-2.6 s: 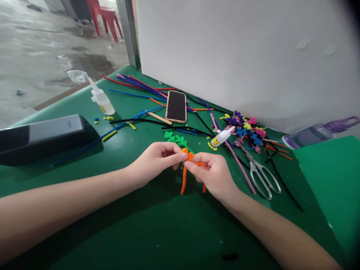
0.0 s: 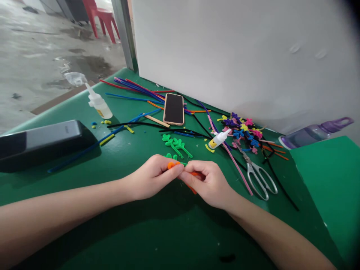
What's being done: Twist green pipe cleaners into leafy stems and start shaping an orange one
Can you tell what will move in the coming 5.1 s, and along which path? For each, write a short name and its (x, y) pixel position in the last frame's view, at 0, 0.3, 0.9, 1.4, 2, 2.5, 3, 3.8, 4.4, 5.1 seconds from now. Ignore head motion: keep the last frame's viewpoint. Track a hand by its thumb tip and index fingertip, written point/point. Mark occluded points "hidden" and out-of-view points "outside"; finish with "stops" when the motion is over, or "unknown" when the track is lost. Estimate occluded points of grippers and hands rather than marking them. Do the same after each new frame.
orange pipe cleaner: (175, 165) (173, 165) (179, 176) (176, 177) (182, 164) (184, 167) (184, 176) (184, 167) (187, 163) (186, 157)
left hand: (184, 168)/(167, 181) (185, 166)/(166, 180) (186, 171)/(175, 188) (186, 162)/(166, 181) (181, 155)/(173, 173) (182, 162)/(188, 164) (183, 173)/(187, 171) (183, 160)/(187, 164) (186, 165)/(182, 169) (182, 160)/(180, 164)
right hand: (182, 174)/(186, 186) (184, 179)/(185, 187) (180, 174)/(179, 181) (180, 174)/(182, 180) (181, 170)/(180, 175) (186, 169)/(185, 176) (186, 174)/(188, 181) (187, 167)/(188, 175) (184, 168)/(188, 177) (186, 163)/(188, 172)

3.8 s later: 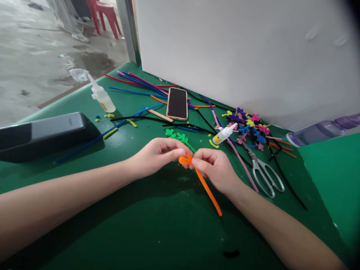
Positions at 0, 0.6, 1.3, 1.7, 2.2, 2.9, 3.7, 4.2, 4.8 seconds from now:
orange pipe cleaner: (188, 160) (191, 157) (190, 151) (189, 154) (190, 151) (189, 153) (194, 154) stops
left hand: (187, 153)/(191, 158) (190, 158)/(186, 163) (186, 154)/(184, 157) (189, 158)/(186, 162) (188, 160)/(190, 157) (183, 152)/(185, 152) (187, 153)/(186, 161) (189, 162)/(187, 163) (190, 158)/(186, 163)
right hand: (191, 161)/(192, 169) (188, 161)/(192, 171) (191, 156)/(192, 166) (188, 161)/(187, 167) (192, 157)/(192, 157) (189, 157)/(190, 161) (190, 157)/(191, 160) (192, 159)/(194, 163) (189, 159)/(188, 162)

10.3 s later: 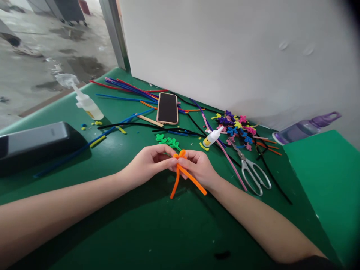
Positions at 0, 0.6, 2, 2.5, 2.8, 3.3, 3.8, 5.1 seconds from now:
orange pipe cleaner: (181, 156) (179, 159) (179, 161) (173, 156) (174, 156) (175, 150) (172, 153) (177, 150)
left hand: (178, 161)/(177, 160) (178, 159)/(175, 165) (178, 160)/(175, 163) (172, 150)/(169, 154) (173, 151)/(168, 155) (177, 156)/(177, 156) (177, 160)/(171, 161) (174, 154)/(173, 152)
right hand: (178, 161)/(181, 167) (177, 163)/(179, 172) (175, 167)/(172, 172) (172, 171)/(173, 165) (171, 170)/(169, 164) (180, 160)/(175, 163) (177, 170)/(174, 165) (181, 154)/(177, 163)

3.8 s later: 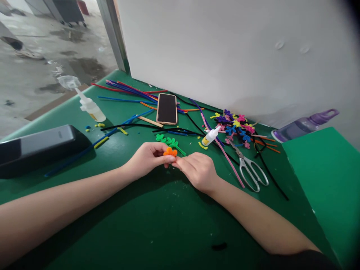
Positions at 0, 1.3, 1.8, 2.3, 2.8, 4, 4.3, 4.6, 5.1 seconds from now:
left hand: (175, 159)/(170, 159) (172, 153)/(172, 151) (170, 147)/(172, 148) (175, 157)/(173, 155) (175, 157)/(167, 159) (177, 160)/(174, 163) (176, 158)/(175, 160) (175, 157)/(173, 160) (174, 153)/(171, 160)
right hand: (176, 168)/(173, 163) (179, 153)/(176, 162) (181, 152)/(177, 161) (178, 153)/(174, 163) (176, 156)/(172, 165) (180, 166)/(176, 163) (179, 166)/(177, 165) (177, 160)/(175, 167) (175, 164)/(174, 165)

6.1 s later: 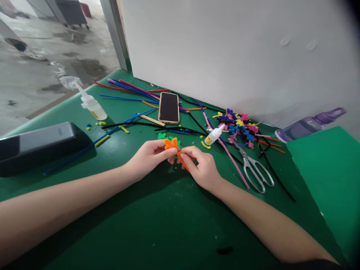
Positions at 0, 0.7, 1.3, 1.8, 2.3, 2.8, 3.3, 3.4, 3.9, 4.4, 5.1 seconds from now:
orange pipe cleaner: (173, 147) (175, 154) (174, 153) (174, 153) (177, 152) (176, 155) (176, 154) (176, 155) (176, 155) (175, 153) (180, 148)
left hand: (177, 149)/(177, 153) (181, 159)/(176, 167) (180, 155)/(176, 163) (181, 157)/(177, 165) (176, 147)/(177, 155) (177, 151)/(175, 160) (180, 157)/(176, 166) (180, 158)/(177, 167) (180, 157)/(178, 163) (177, 152)/(175, 160) (172, 146)/(178, 141)
right hand: (183, 158)/(179, 156) (184, 155)/(181, 157) (184, 154)/(187, 159) (186, 155)/(191, 162) (186, 153)/(188, 157) (182, 156)/(180, 156) (183, 157)/(183, 159) (183, 157)/(183, 159) (184, 157)/(184, 158) (182, 159)/(181, 163) (186, 153)/(184, 153)

